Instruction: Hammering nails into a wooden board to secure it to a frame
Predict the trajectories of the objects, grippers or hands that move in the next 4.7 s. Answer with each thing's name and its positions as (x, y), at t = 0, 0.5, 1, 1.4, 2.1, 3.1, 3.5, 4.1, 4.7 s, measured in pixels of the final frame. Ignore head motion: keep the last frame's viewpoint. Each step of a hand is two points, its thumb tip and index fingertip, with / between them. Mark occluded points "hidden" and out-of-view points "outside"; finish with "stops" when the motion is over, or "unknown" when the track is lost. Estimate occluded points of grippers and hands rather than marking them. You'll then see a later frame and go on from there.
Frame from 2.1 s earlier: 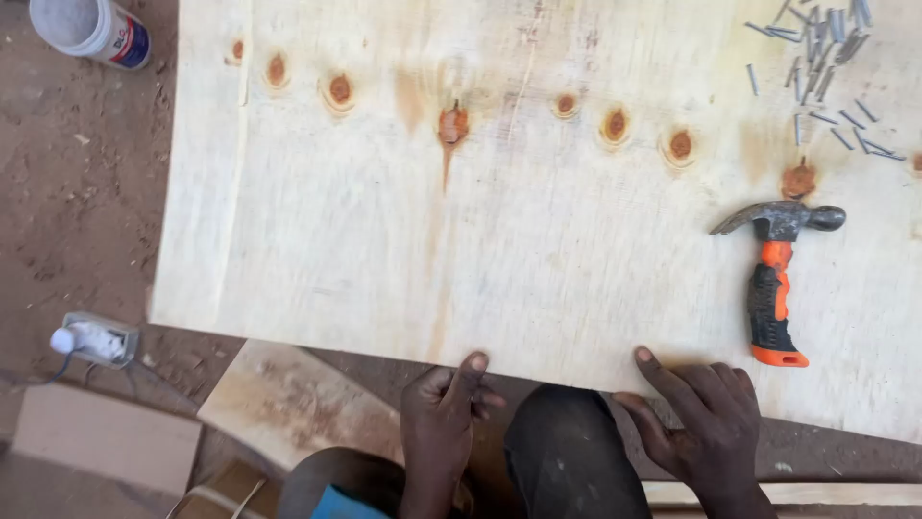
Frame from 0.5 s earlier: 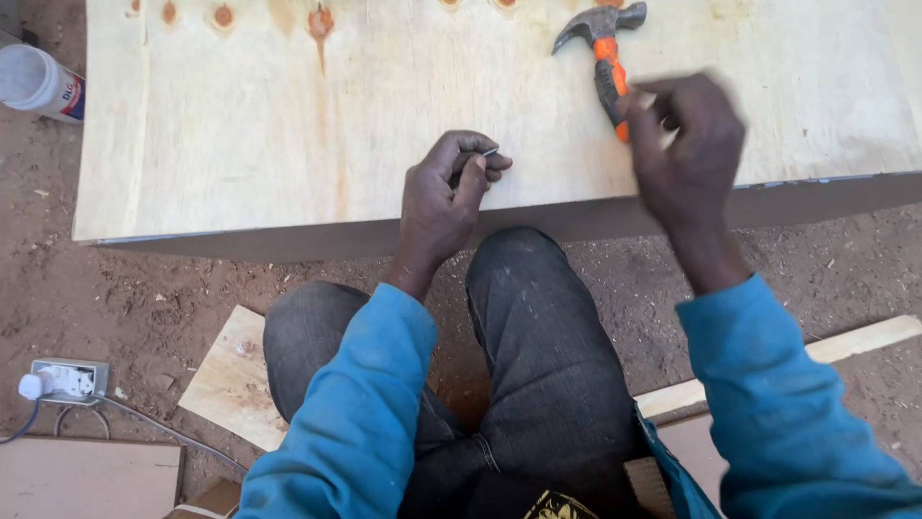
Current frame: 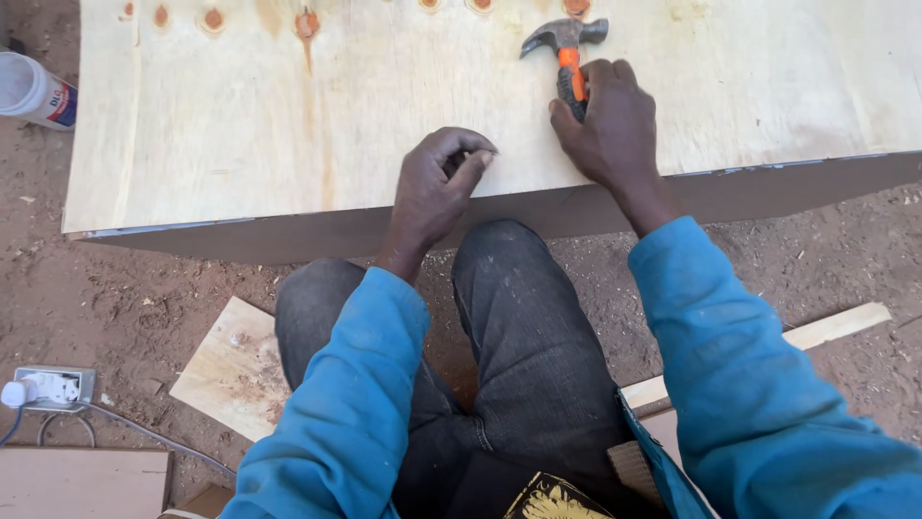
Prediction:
claw hammer with orange and black handle: (571, 69) (601, 56) (602, 46) (599, 88) (599, 132) (583, 90) (584, 105) (601, 188) (597, 187)
small steel nail: (491, 153) (501, 159) (510, 166) (518, 171) (519, 177) (526, 177) stops
left hand: (487, 157)/(489, 157) (507, 161)/(516, 155) (496, 171)/(510, 148) (515, 178)/(523, 170) (515, 177)/(523, 179) (526, 174)/(533, 176) stops
right hand: (558, 102)/(586, 83) (606, 71)/(586, 73) (607, 66)/(589, 67) (587, 114)/(582, 107) (588, 148)/(593, 133) (575, 119)/(584, 82) (579, 139)/(589, 92) (597, 235)/(627, 182) (595, 230)/(616, 183)

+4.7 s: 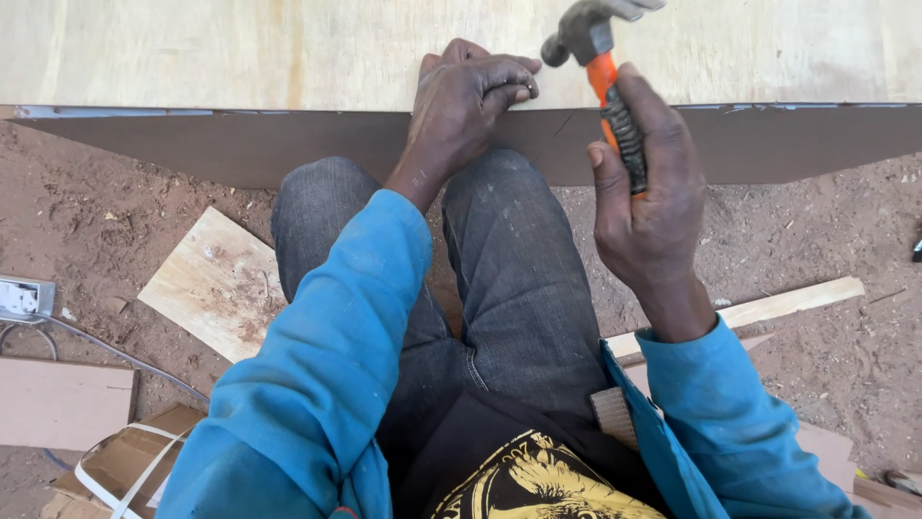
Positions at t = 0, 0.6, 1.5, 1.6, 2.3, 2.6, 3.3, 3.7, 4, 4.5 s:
claw hammer with orange and black handle: (606, 87) (604, 89) (568, 114) (580, 113) (603, 20) (576, 55) (577, 66) (583, 72) (569, 48) (569, 51)
small steel nail: (532, 88) (533, 87) (528, 94) (527, 94) (523, 109) stops
left hand: (532, 91)/(538, 84) (530, 84)/(539, 81) (525, 94)/(536, 85) (527, 96)/(536, 85) (517, 122)/(524, 62) (509, 128)/(521, 75) (514, 138)/(521, 88) (512, 150)/(522, 99) (512, 133)/(523, 87) (511, 127)/(518, 80)
right hand: (597, 144)/(630, 81) (594, 150)/(629, 87) (577, 170)/(595, 113) (576, 161)/(597, 104) (558, 103)/(577, 50) (550, 117)/(557, 87) (549, 128)/(552, 100) (551, 145)/(548, 115) (553, 126)/(551, 95) (545, 126)/(542, 102)

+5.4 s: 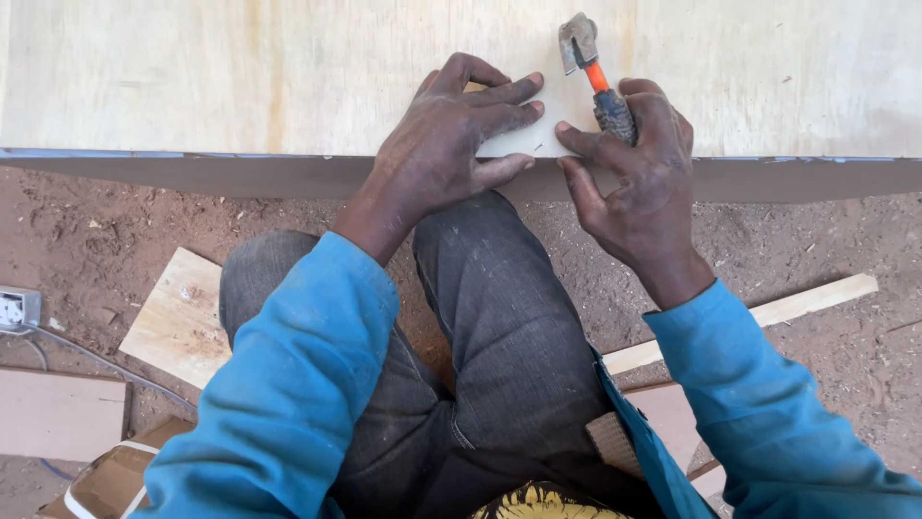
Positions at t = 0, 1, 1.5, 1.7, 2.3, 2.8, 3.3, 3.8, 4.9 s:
claw hammer with orange and black handle: (601, 87) (635, 132) (711, 201) (617, 131) (589, 158) (665, 79) outside outside outside
left hand: (522, 166)/(536, 111) (520, 163)/(535, 110) (521, 160)/(535, 107) (519, 162)/(532, 109) (514, 171)/(535, 83) (510, 161)/(525, 70) (544, 171)/(549, 52) outside outside
right hand: (565, 164)/(563, 137) (627, 197)/(649, 130) (679, 233)/(748, 206) (615, 195)/(628, 128) (602, 208)/(599, 141) (646, 130)/(674, 52) outside outside outside

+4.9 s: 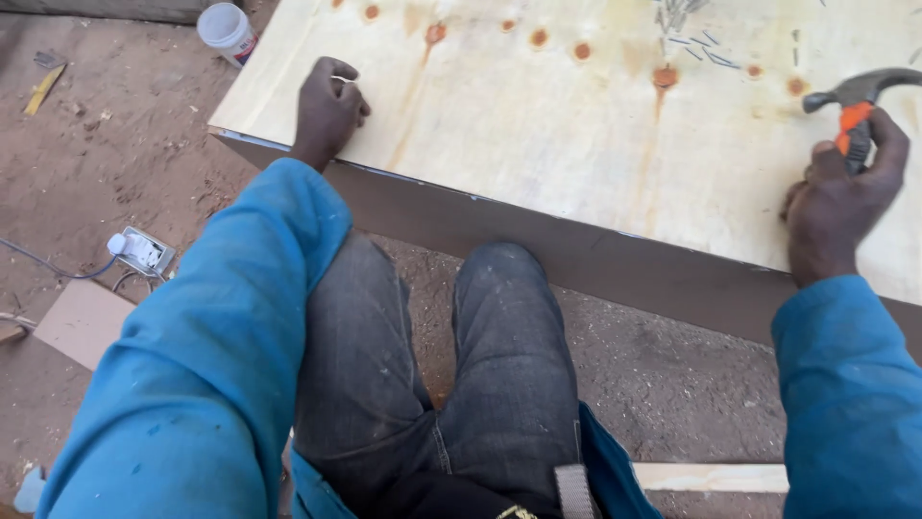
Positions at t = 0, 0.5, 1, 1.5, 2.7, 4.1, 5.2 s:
claw hammer with orange and black handle: (856, 124) (717, 88) (605, 59) (314, 59) (313, 55) (301, 58) (293, 60)
small steel nail: (343, 79) (320, 80) (232, 64) hidden (174, 110) stops
left hand: (348, 93)/(354, 76) (342, 91)/(353, 77) (267, 72)/(279, 58) (248, 82)/(259, 64) (221, 125)/(225, 127) stops

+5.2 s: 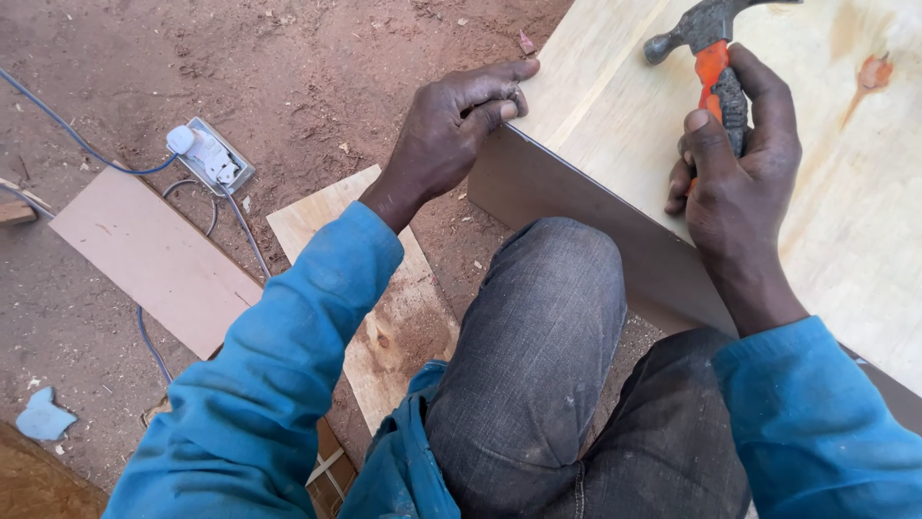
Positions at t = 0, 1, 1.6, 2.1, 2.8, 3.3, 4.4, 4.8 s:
claw hammer with orange and black handle: (716, 75) (633, 63) (639, 53) (635, 57) (603, 90) (568, 110) (545, 132) (859, 150)
left hand: (508, 110)/(522, 113) (516, 112)/(526, 107) (576, 127)/(465, 124) (566, 124)/(477, 109) (560, 127)/(475, 112) (554, 132)/(500, 119) (565, 124)/(483, 111) (547, 124)/(479, 98)
right hand: (699, 108)/(735, 47) (621, 133)/(655, 34) (632, 95)/(656, 25) (626, 100)/(652, 28) (588, 141)/(619, 64) (562, 180)/(578, 91) (538, 187)/(546, 124) (802, 203)/(884, 128)

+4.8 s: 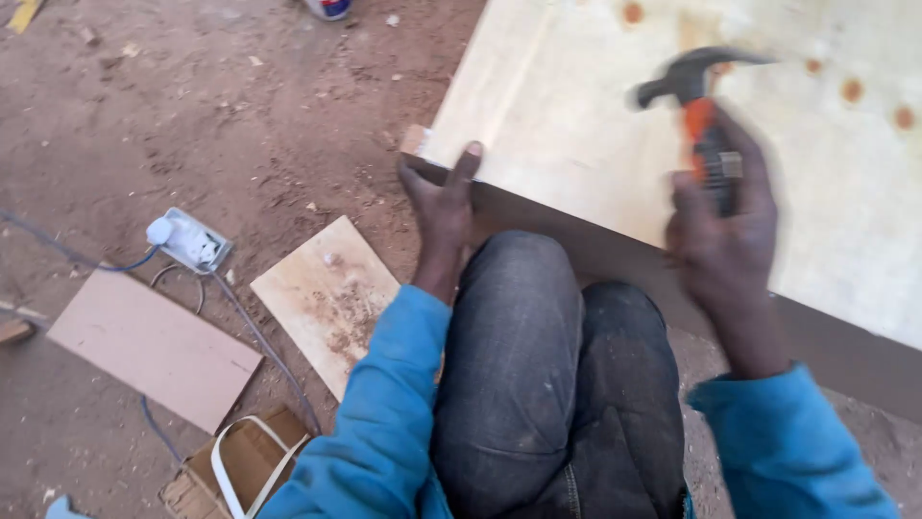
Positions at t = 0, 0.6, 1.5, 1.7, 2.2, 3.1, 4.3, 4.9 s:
claw hammer with orange and black handle: (702, 127) outside outside outside outside outside outside hidden
left hand: (474, 155)/(418, 144) (439, 165)/(361, 144) (771, 230)/(742, 163) (808, 246)/(766, 162) outside outside outside outside
right hand: (675, 175)/(714, 108) outside outside outside outside outside outside unknown

